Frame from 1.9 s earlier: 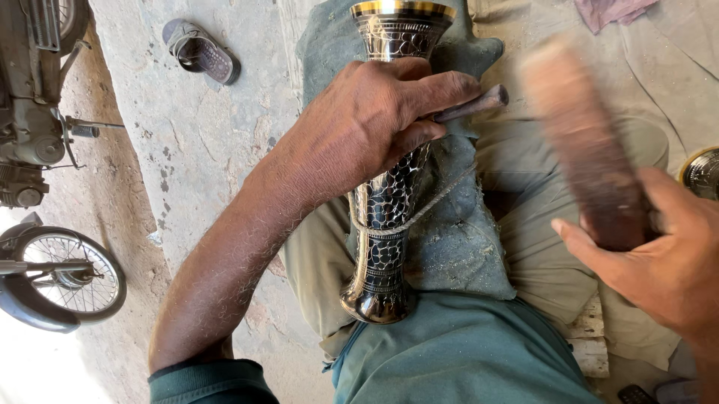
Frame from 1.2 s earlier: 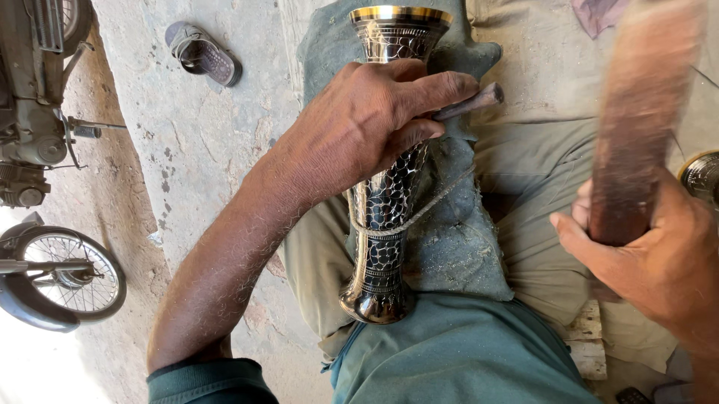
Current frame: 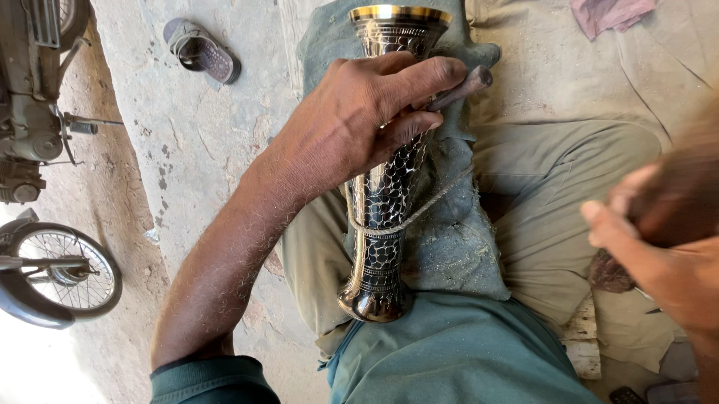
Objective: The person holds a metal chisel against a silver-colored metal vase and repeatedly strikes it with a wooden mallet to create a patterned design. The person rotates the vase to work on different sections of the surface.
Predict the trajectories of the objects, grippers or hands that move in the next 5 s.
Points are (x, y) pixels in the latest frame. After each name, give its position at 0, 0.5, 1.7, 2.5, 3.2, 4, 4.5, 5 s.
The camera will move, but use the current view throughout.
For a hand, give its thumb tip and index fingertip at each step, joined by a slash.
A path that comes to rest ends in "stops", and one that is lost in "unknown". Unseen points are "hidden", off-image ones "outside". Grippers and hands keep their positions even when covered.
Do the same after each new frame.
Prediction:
metal chisel: (445, 98) (444, 97) (442, 99) (443, 97) (439, 95) (435, 106) (376, 221) (409, 110)
wooden mallet stick: (674, 202) (584, 129) (569, 123) (638, 115) (588, 115) (619, 139) (590, 235) (594, 182)
left hand: (442, 121)/(463, 69) (444, 116)/(453, 67) (434, 121)/(455, 67) (437, 123)/(447, 68) (438, 121)/(445, 66) (433, 128)/(449, 84) (403, 233)/(393, 212) (413, 143)/(405, 93)
right hand: (589, 214)/(612, 197) (583, 197)/(606, 179) (559, 187)/(588, 172) (578, 181)/(609, 187) (593, 193)/(621, 166) (585, 207)/(605, 188) (550, 234)/(566, 222) (550, 231)/(566, 182)

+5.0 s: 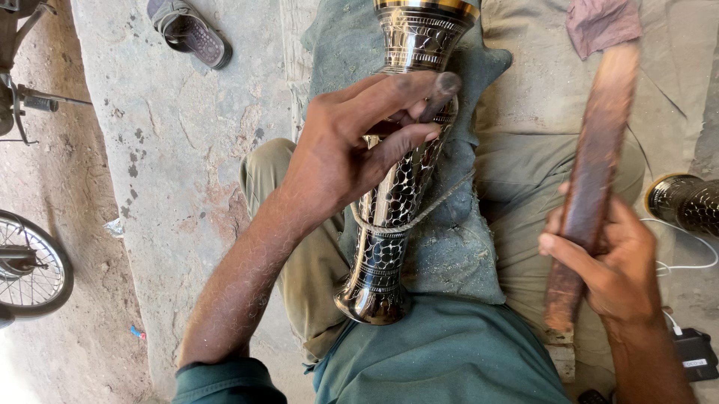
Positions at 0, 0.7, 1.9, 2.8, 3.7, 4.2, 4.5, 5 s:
metal chisel: (431, 104) (456, 104) (457, 107) (417, 293) (449, 309) (361, 205) (458, 90) (474, 91)
wooden mallet stick: (591, 191) (611, 117) (705, 174) (539, 206) hidden hidden hidden (497, 140)
left hand: (431, 138)/(430, 87) (448, 128)/(458, 78) (450, 131)/(463, 80) (419, 285)/(434, 272) (425, 313)/(456, 297) (402, 210)/(392, 195) (462, 117)/(470, 69) (460, 115)/(485, 65)
right hand: (546, 237)/(564, 190) (640, 196)/(659, 147) (651, 180)/(679, 164) (509, 215)/(545, 151) outside/(546, 400) (508, 173)/(508, 145) (440, 172)/(424, 144) (472, 111)/(469, 120)

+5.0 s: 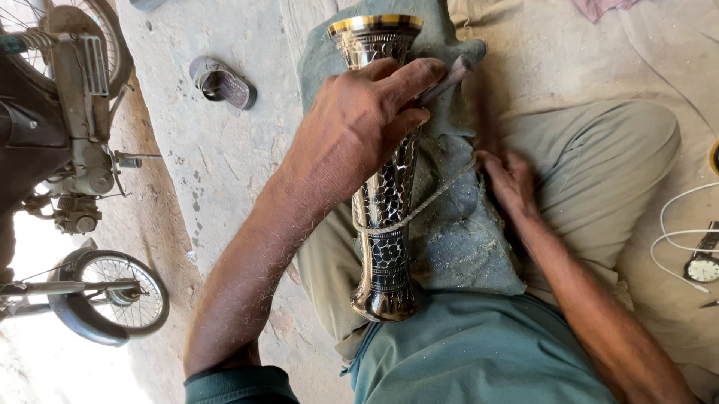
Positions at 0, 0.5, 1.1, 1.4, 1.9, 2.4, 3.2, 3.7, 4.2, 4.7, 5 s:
metal chisel: (436, 90) (441, 97) (268, 126) (282, 131) (286, 155) (379, 139) (357, 102) (385, 117) (378, 125) (381, 121) (378, 127)
wooden mallet stick: (489, 129) (658, 177) (602, 188) (597, 175) (580, 183) (584, 185) (662, 113) outside (598, 20) outside (701, 14)
left hand: (429, 115)/(439, 65) (428, 119)/(443, 70) (294, 128)/(271, 121) (302, 128)/(281, 120) (299, 144)/(284, 137) (390, 164)/(368, 126) (376, 130)/(347, 88) (387, 144)/(369, 100) (388, 149)/(372, 109) (387, 147)/(372, 106) (382, 147)/(374, 101)
right hand: (454, 106)/(460, 114) (563, 178)/(587, 195) (552, 203)/(571, 190) (541, 172)/(556, 177) (525, 167)/(538, 175) (538, 183)/(549, 177) (602, 221)/(614, 179) outside outside outside outside

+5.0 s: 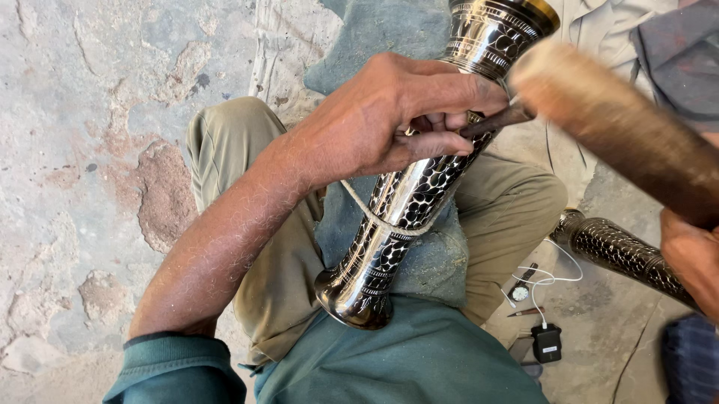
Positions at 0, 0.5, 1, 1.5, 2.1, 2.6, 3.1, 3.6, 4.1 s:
metal chisel: (490, 123) (494, 121) (491, 120) (496, 118) (493, 116) (488, 102) stops
wooden mallet stick: (629, 137) (706, 181) (636, 140) (661, 121) (695, 97) (695, 94) (695, 91) (695, 88) (643, 108)
left hand: (476, 146)/(511, 96) (479, 149)/(516, 95) (478, 145)/(515, 92) (483, 143)/(517, 89) (491, 142)/(527, 86) (492, 136)/(534, 72) (499, 135)/(540, 63) (506, 136)/(547, 61) (515, 133)/(551, 55)
right hand: (656, 176)/(659, 166) (658, 193)/(670, 179) (663, 186)/(674, 169) (667, 186)/(678, 169) (674, 182)/(687, 163) (678, 182)/(693, 164) (682, 174)/(699, 156) (683, 171)/(702, 152) (685, 164)/(704, 145)

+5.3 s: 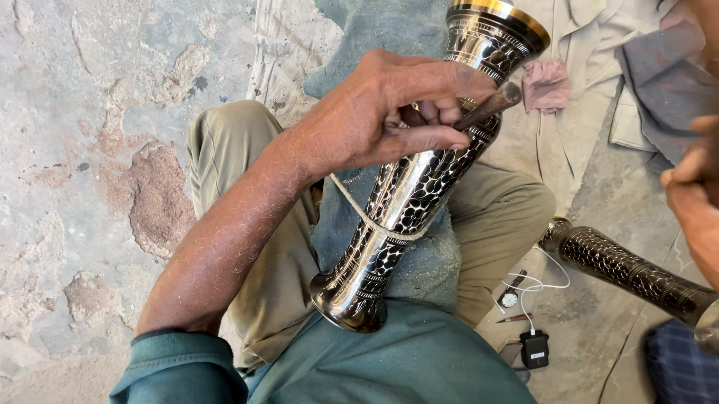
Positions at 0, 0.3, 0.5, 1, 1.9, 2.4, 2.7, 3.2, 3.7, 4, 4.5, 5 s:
metal chisel: (481, 111) (481, 111) (479, 111) (479, 107) (344, 124) (484, 122) (468, 127) (460, 125) (468, 120) stops
wooden mallet stick: (708, 101) (653, 117) (634, 121) (598, 156) (538, 215) (597, 255) (608, 235) (532, 141) (557, 131) (531, 139) (589, 148) (583, 142)
left hand: (501, 144)/(539, 66) (493, 142)/(524, 71) (490, 138)/(534, 61) (495, 139)/(530, 66) (360, 142)/(357, 109) (468, 151)/(488, 97) (460, 151)/(471, 106) (459, 145)/(468, 96) (463, 147)/(473, 102) stops
right hand: (659, 167)/(682, 147) (646, 153)/(658, 128) (648, 156)/(663, 135) (659, 172)/(678, 154) (490, 230)/(505, 200) (538, 263)/(569, 242) (553, 251)/(572, 230) (561, 186)/(578, 168) (564, 188)/(580, 175) (563, 184)/(577, 174) (563, 189)/(579, 184) (563, 189)/(576, 190)

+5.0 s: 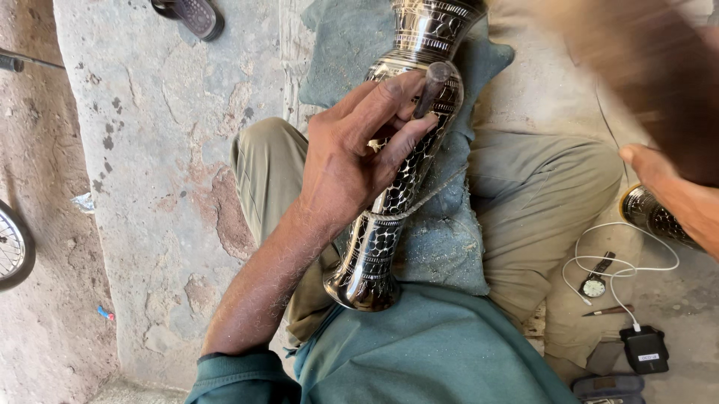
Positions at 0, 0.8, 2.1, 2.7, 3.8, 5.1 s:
metal chisel: (427, 98) (431, 98) (439, 95) (437, 101) (406, 131) (453, 100)
wooden mallet stick: (652, 84) (602, 82) outside (700, 63) (674, 105) (626, 132)
left hand: (429, 125)/(420, 80) (430, 125)/(429, 72) (436, 125)/(435, 78) (435, 133)/(430, 82) (420, 141)/(422, 106) (438, 127)/(451, 75)
right hand: (633, 147)/(651, 144) (638, 153)/(657, 159) (639, 148)/(663, 170) (646, 148)/(668, 175) (630, 210)/(655, 193) (616, 198)/(638, 187)

